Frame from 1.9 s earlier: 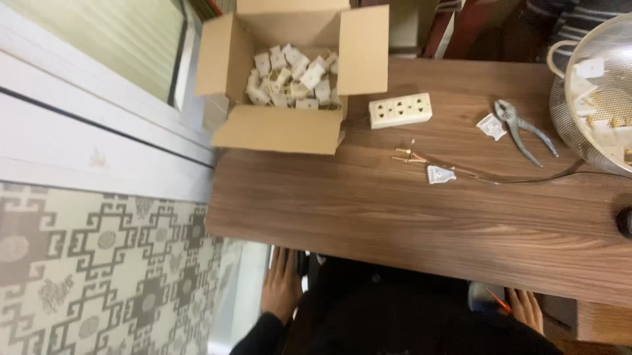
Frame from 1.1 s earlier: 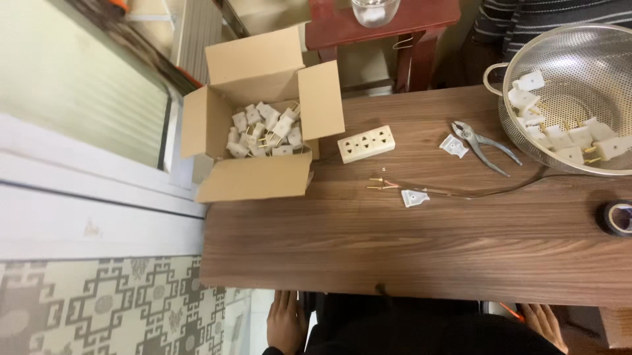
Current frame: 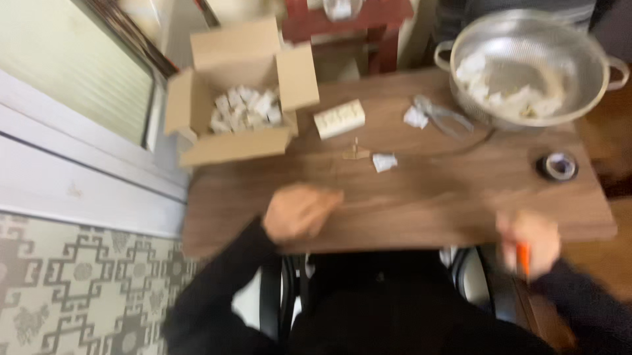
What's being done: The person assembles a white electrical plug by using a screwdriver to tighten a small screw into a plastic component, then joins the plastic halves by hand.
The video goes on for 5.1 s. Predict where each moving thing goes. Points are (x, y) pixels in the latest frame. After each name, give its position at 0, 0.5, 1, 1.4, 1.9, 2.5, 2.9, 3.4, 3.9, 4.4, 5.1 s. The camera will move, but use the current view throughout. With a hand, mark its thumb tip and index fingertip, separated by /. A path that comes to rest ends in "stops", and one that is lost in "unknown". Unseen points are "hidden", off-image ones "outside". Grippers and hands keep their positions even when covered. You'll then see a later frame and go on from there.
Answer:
orange screwdriver: (523, 256) (406, 104) (399, 124) (398, 129) (403, 137) stops
brass plug pin: (351, 151) (351, 151) (353, 149) (352, 138) stops
left hand: (327, 214)/(338, 200) (343, 146)/(352, 140) (358, 151)/(354, 146) (360, 142)/(358, 136) (361, 141)/(358, 138) (362, 145)/(360, 141) (365, 146)/(361, 147) (361, 143)/(359, 143) stops
right hand: (507, 239)/(496, 219) (412, 112)/(417, 99) (404, 129)/(398, 120) (396, 131)/(396, 126) (401, 133)/(410, 133) (401, 139)/(407, 138) (398, 145)/(404, 132) (406, 134)/(416, 132) (413, 136)/(407, 123) (406, 139)/(412, 121) (411, 134)/(409, 125)

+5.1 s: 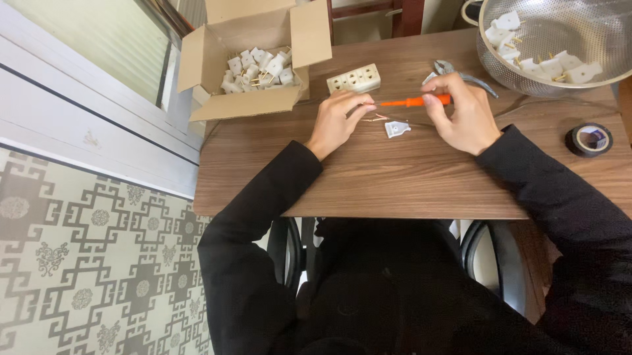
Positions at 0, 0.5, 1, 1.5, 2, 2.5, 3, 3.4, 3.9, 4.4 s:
orange screwdriver: (417, 102) (428, 82) (417, 94) (412, 100) (410, 102) (404, 109) (397, 112) (395, 108) (396, 107) (403, 103)
brass plug pin: (368, 105) (355, 92) (357, 91) (362, 96) (364, 96) (362, 99) (363, 96) (365, 96) (364, 96) (366, 90)
left hand: (374, 107)/(375, 102) (363, 94)/(364, 95) (366, 96)/(366, 87) (367, 98)/(369, 91) (367, 100)/(370, 91) (368, 101)/(371, 90) (367, 99)/(367, 87) (365, 96)/(367, 87) (365, 96)/(366, 86) (366, 91)/(366, 79)
right hand: (428, 97)/(426, 87) (448, 76)/(442, 77) (432, 90)/(429, 90) (420, 98)/(421, 96) (414, 105)/(417, 102) (410, 117)/(415, 107) (406, 123)/(406, 112) (406, 118)/(405, 111) (407, 115)/(405, 109) (409, 112)/(411, 98)

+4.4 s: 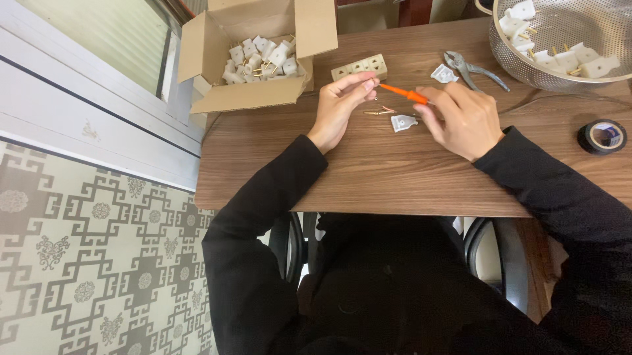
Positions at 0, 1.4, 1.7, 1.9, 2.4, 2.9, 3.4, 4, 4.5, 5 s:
orange screwdriver: (412, 96) (418, 93) (422, 96) (423, 91) (424, 94) (425, 88) (423, 90) (449, 69) (444, 73) (431, 94)
brass plug pin: (373, 82) (377, 90) (378, 92) (378, 92) (379, 94) (379, 93) (377, 92) hidden hidden hidden
left hand: (373, 83)/(374, 70) (375, 91)/(379, 86) (377, 93)/(382, 87) (378, 95)/(384, 91) (380, 97)/(384, 90) (380, 96)/(383, 90) (377, 95)/(380, 91) (359, 96)/(365, 97) (366, 98)/(369, 95) (378, 106)/(380, 103)
right hand: (418, 106)/(420, 91) (423, 100)/(426, 90) (423, 100)/(430, 86) (427, 92)/(434, 88) (429, 94)/(441, 94) (434, 92)/(443, 83) (431, 87)/(437, 83) (459, 64)/(462, 66) (455, 69)/(459, 68) (434, 94)/(445, 86)

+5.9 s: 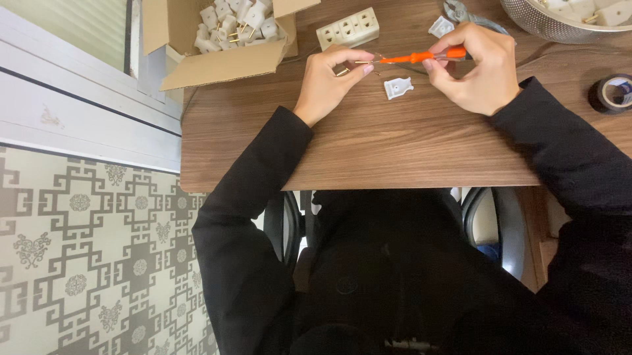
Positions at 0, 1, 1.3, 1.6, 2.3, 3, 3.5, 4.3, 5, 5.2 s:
orange screwdriver: (423, 57) (400, 74) (409, 73) (411, 68) (415, 69) (413, 67) (416, 65) (428, 30) (409, 58) (408, 61)
brass plug pin: (363, 62) (368, 71) (368, 73) (366, 74) (369, 71) (365, 69) (366, 66) (348, 54) (347, 41) (349, 38)
left hand: (372, 68)/(374, 59) (371, 74)/(375, 72) (373, 75)/(378, 72) (371, 75)/(375, 71) (371, 73)/(376, 69) (370, 71)/(373, 65) (369, 70)/(372, 62) (358, 55)/(360, 55) (352, 44)/(353, 37) (352, 46)/(353, 36)
right hand: (427, 56)/(438, 53) (416, 86)/(424, 87) (413, 83)/(414, 70) (420, 71)/(426, 60) (420, 71)/(421, 52) (422, 69)/(423, 55) (427, 66)/(428, 61) (443, 38)/(439, 23) (416, 74)/(420, 53) (419, 66)/(421, 55)

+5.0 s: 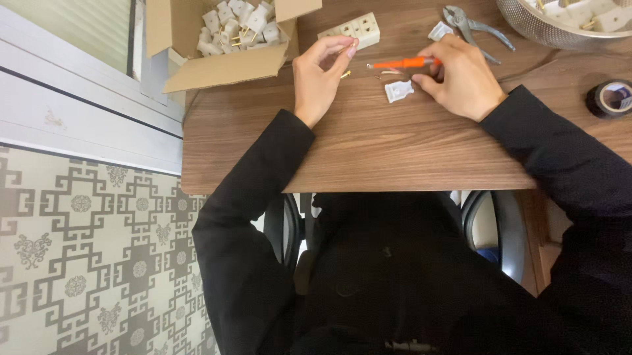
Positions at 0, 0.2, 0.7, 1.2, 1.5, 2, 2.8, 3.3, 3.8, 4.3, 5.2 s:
orange screwdriver: (409, 63) (409, 66) (417, 39) (415, 52) (415, 52) (413, 54) (414, 59) (426, 56) (425, 54) (424, 54) (418, 57)
brass plug pin: (349, 46) (351, 43) (352, 50) (360, 50) (360, 53) (360, 54) (363, 61) (364, 65) (364, 67) (363, 66) (364, 60)
brown two-core electrical cable: (525, 72) (533, 69) (539, 70) (544, 70) stops
left hand: (353, 50)/(354, 42) (353, 51)/(354, 42) (359, 53)/(361, 45) (367, 52)/(368, 42) (370, 54)/(369, 44) (370, 56)/(370, 46) (373, 63)/(376, 55) (376, 68)/(378, 61) (375, 69)/(378, 62) (373, 68)/(377, 61) (373, 62)/(376, 54)
right hand: (416, 79)/(420, 58) (419, 71)/(421, 60) (432, 46)/(432, 35) (425, 55)/(424, 46) (426, 53)/(424, 47) (426, 54)/(423, 47) (421, 65)/(419, 55) (430, 63)/(434, 44) (428, 57)/(432, 47) (428, 55)/(431, 43) (421, 62)/(420, 52)

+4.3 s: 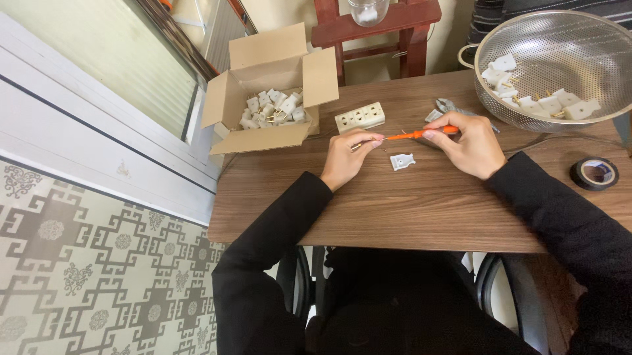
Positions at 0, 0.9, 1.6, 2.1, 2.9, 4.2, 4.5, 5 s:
brass plug pin: (372, 140) (373, 136) (371, 132) (371, 132) (370, 130) (372, 135) (367, 123) (376, 157)
left hand: (381, 142)/(383, 137) (380, 138)/(382, 132) (378, 135)/(380, 128) (377, 135)/(375, 124) (375, 133)/(374, 124) (377, 138)/(376, 129) (371, 131)/(370, 119) (375, 158)/(377, 158)
right hand: (425, 134)/(427, 125) (418, 139)/(417, 131) (419, 137)/(415, 132) (420, 139)/(415, 133) (419, 140)/(412, 131) (418, 140)/(414, 135) (425, 132)/(422, 126) (426, 129)/(425, 122)

